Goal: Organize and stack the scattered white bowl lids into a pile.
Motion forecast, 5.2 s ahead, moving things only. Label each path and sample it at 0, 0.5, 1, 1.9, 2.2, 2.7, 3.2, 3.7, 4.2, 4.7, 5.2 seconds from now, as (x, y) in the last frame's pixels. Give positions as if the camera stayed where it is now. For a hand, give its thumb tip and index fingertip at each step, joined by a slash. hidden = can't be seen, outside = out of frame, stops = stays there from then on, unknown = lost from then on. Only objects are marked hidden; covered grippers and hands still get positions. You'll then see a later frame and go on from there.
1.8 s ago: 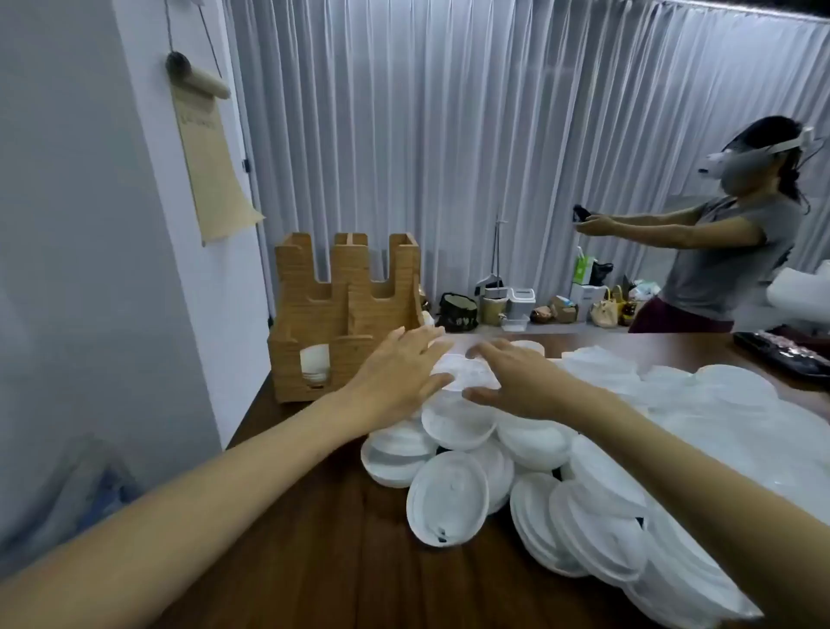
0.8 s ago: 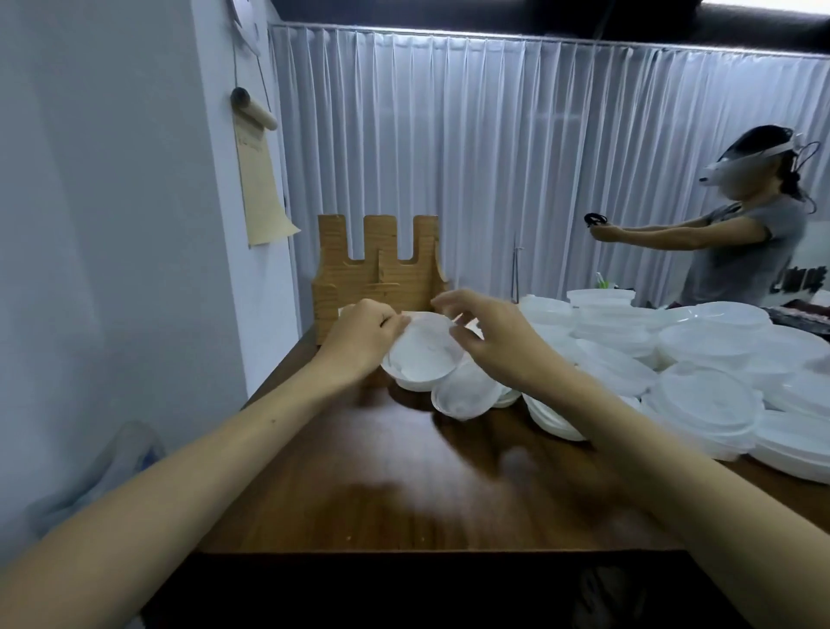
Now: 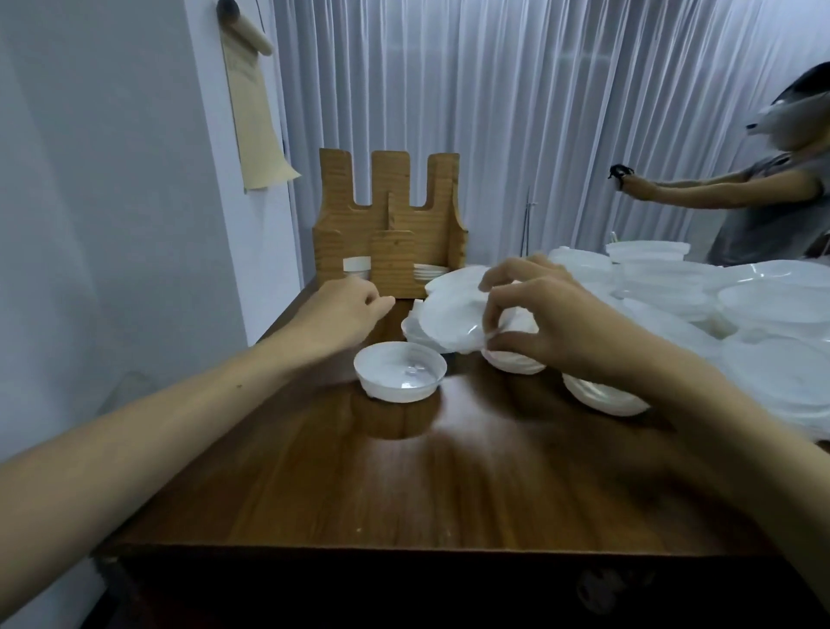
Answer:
white plastic lid: (458, 319) (387, 305) (393, 350) (393, 365) (388, 363) (393, 333) (396, 362) (395, 353) stops
white plastic lid: hidden (491, 287) (491, 287) (491, 287) (491, 287) (491, 287) (491, 287) (491, 287) (472, 250) (446, 251) (426, 251)
left hand: (395, 291)/(382, 316) (367, 283)/(373, 282) (378, 319)/(390, 312) (387, 341)/(390, 332) (390, 335)/(392, 336) (400, 356)/(402, 316) (397, 328)/(404, 324) (453, 289)/(463, 279) (439, 295)/(461, 265) (423, 283)/(423, 276) (412, 280)/(408, 283)
right hand: (480, 341)/(481, 333) (401, 341)/(404, 334) (374, 406)/(407, 275) (379, 398)/(395, 377) (387, 405)/(394, 384) (389, 388)/(401, 346) (378, 397)/(412, 361) (473, 290)/(491, 309) (472, 283)/(470, 305) (470, 322)/(461, 318) (399, 411)/(408, 377)

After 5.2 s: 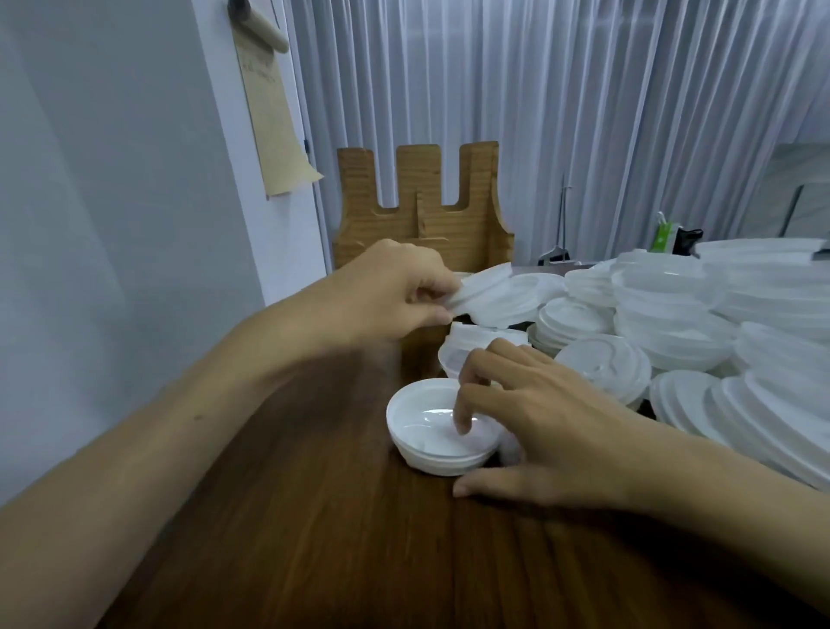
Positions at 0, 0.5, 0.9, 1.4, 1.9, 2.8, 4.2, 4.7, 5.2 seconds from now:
white plastic lid: (477, 285) (457, 361) (437, 349) (450, 331) (468, 341) (431, 372) (433, 389) stops
white plastic lid: (477, 342) (477, 342) (477, 342) (477, 342) (477, 342) (477, 342) (477, 342) (485, 328) (445, 297)
left hand: (454, 310)/(448, 312) (429, 371)/(465, 329) (416, 337)/(445, 307) (407, 340)/(422, 321) (411, 364)/(424, 365) (398, 386)/(414, 382) (461, 324)/(468, 309) (476, 310)/(488, 297) (427, 298)/(418, 276)
right hand: (447, 498)/(454, 439) (478, 444)/(473, 441) (480, 428)/(458, 419) (480, 360)/(503, 356) (485, 358)/(501, 276) (450, 430)/(492, 394) (482, 369)/(491, 373) (515, 339)/(482, 306) (454, 382)/(456, 339)

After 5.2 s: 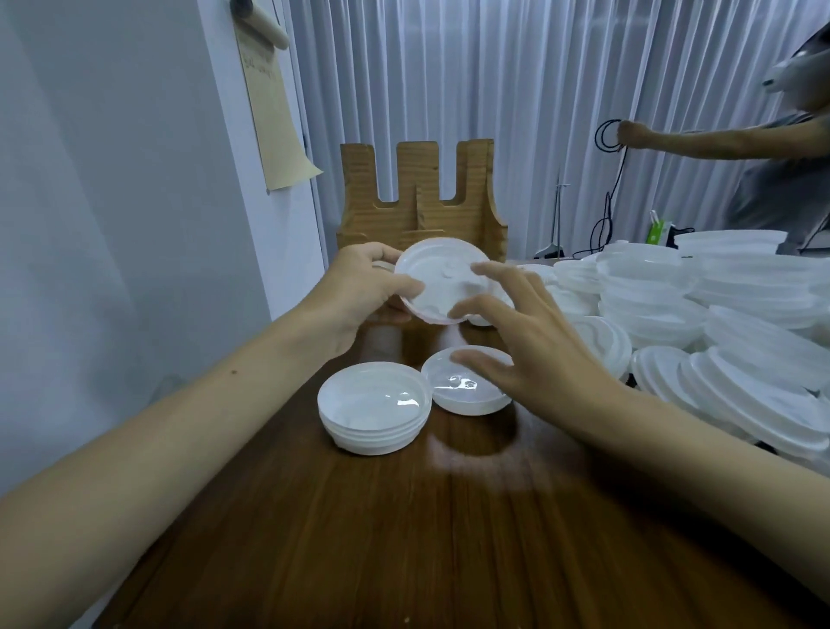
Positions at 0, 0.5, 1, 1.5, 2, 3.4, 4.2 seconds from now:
white plastic lid: (375, 399) (375, 400) (409, 363) (423, 354) hidden hidden hidden
white plastic lid: (444, 280) (427, 326) (438, 315) (469, 291) (418, 332) (411, 351) (425, 344)
white plastic lid: (468, 380) (468, 380) (468, 380) (468, 380) (468, 380) (468, 380) (481, 330)
left hand: (427, 282)/(418, 263) (368, 381)/(340, 358) (418, 350)/(413, 333) (442, 283)/(429, 271) (401, 303)/(419, 292) (410, 341)/(401, 349) (408, 341)/(395, 341)
right hand: (451, 356)/(453, 319) (451, 341)/(456, 342) (461, 337)/(460, 338) (466, 321)/(470, 326) (395, 375)/(404, 262) (373, 380)/(406, 292) (457, 379)/(443, 265)

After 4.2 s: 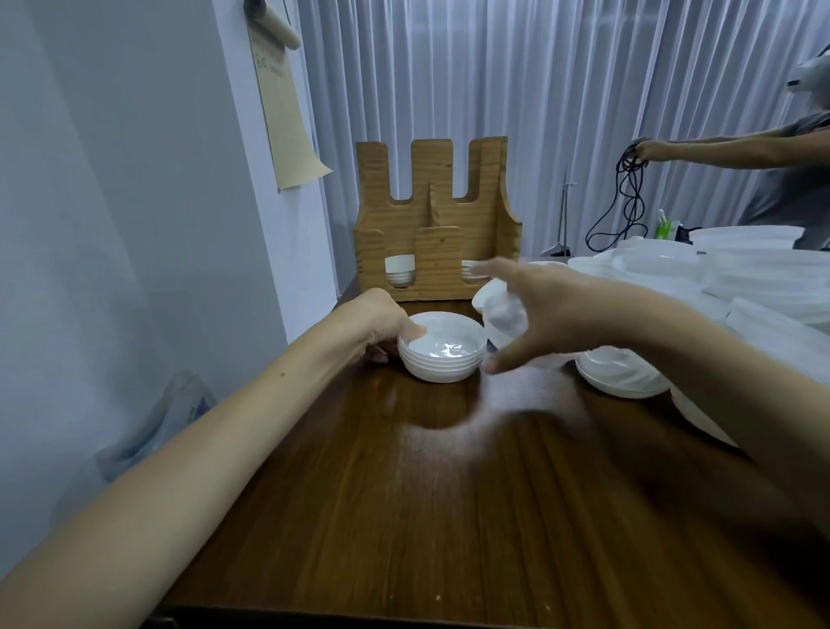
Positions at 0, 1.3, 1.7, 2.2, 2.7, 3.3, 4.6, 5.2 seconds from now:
white plastic lid: (510, 319) (486, 261) (463, 302) (443, 324) (443, 330) (447, 338) hidden hidden
white plastic lid: (622, 339) (622, 339) (622, 339) (622, 339) (622, 339) (622, 339) (579, 304) (529, 332)
stack of white lids: hidden hidden hidden hidden hidden hidden (458, 329) (491, 329)
left hand: (425, 335)/(411, 335) (468, 252)/(452, 221) (429, 292)/(427, 285) (426, 283)/(423, 302) (432, 320)/(427, 324) (438, 322)/(431, 328) (487, 347)/(489, 299) (515, 331)/(513, 276)
right hand: (477, 371)/(462, 260) (513, 272)/(506, 243) (448, 321)/(470, 225) (427, 349)/(439, 263) (422, 353)/(437, 270) (419, 360)/(438, 286) (540, 329)/(540, 266) (540, 274)/(548, 309)

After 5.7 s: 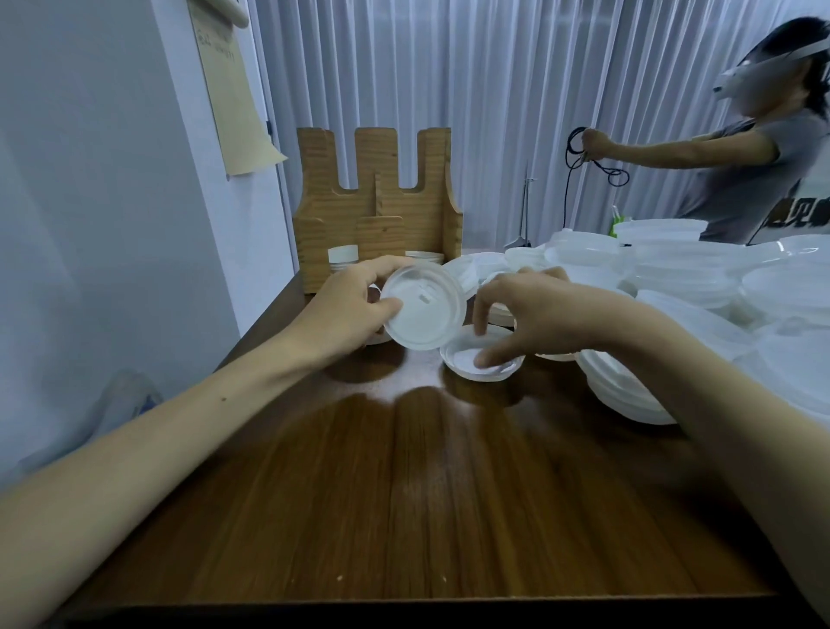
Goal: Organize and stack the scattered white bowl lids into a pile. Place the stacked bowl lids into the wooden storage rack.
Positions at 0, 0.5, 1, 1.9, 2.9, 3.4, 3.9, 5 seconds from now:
white plastic lid: (423, 306) (447, 313) (480, 338) (477, 346) (458, 346) stops
white plastic lid: (481, 354) (468, 357) (477, 363) (470, 369) (470, 369) hidden hidden hidden
white plastic lid: hidden hidden hidden (549, 336) (451, 275) (422, 276) (370, 228) (361, 291)
stack of white lids: (373, 331) (373, 331) (373, 331) (373, 331) (373, 331) (373, 331) (373, 331) (342, 254)
left hand: (405, 297)/(429, 261) (425, 307)/(433, 292) (457, 325)/(468, 314) (484, 345)/(476, 356) (415, 279)/(430, 266) (390, 264)/(401, 258) (361, 197)/(374, 202) (354, 255)/(363, 256)
right hand: (467, 361)/(470, 334) (444, 381)/(468, 239) (459, 388)/(476, 236) (528, 316)/(541, 293) (447, 321)/(450, 301) (448, 329)/(441, 308) (417, 265)/(415, 256) (332, 313)/(362, 240)

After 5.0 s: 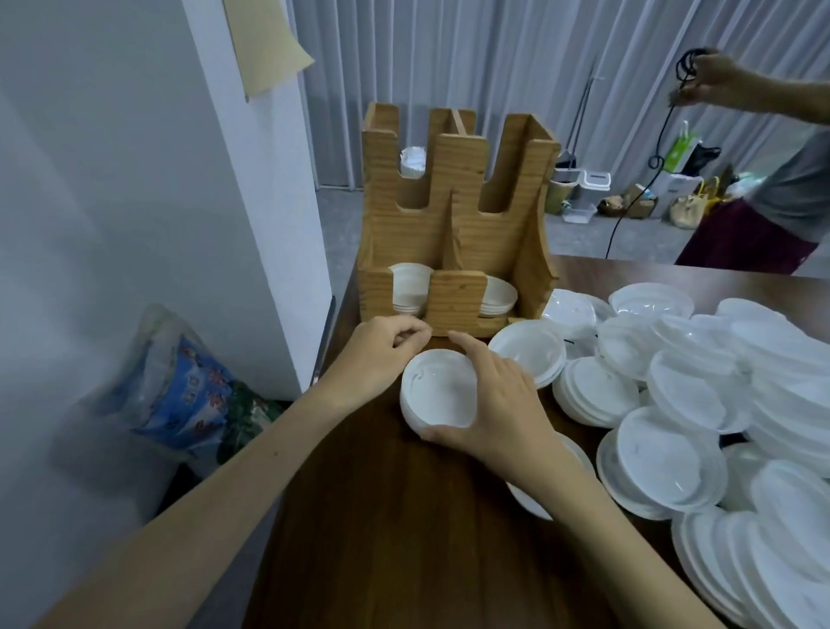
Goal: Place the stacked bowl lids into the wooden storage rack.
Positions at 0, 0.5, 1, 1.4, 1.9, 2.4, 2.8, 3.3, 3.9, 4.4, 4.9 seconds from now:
stack of white lids: (437, 396) (444, 401) (441, 405) (438, 402) (460, 377) (458, 351) (451, 334) (433, 272) (407, 236) (409, 261) (408, 262)
left hand: (430, 331)/(438, 324) (436, 379)/(440, 363) (437, 386)/(440, 368) (432, 375)/(429, 377) (478, 384)/(478, 330) (458, 369)/(468, 315) (456, 348)/(447, 278) (440, 327)/(448, 287) (419, 251)/(417, 224) (419, 273)/(418, 259) (424, 279)/(423, 261)
right hand: (412, 427)/(445, 325) (480, 372)/(505, 337) (462, 396)/(463, 362) (486, 396)/(475, 349) (475, 376)/(470, 334) (471, 367)/(480, 319) (461, 346)/(467, 303) (462, 271)/(462, 285) (411, 318)/(406, 329) (403, 340)/(401, 311) (403, 359)/(405, 327)

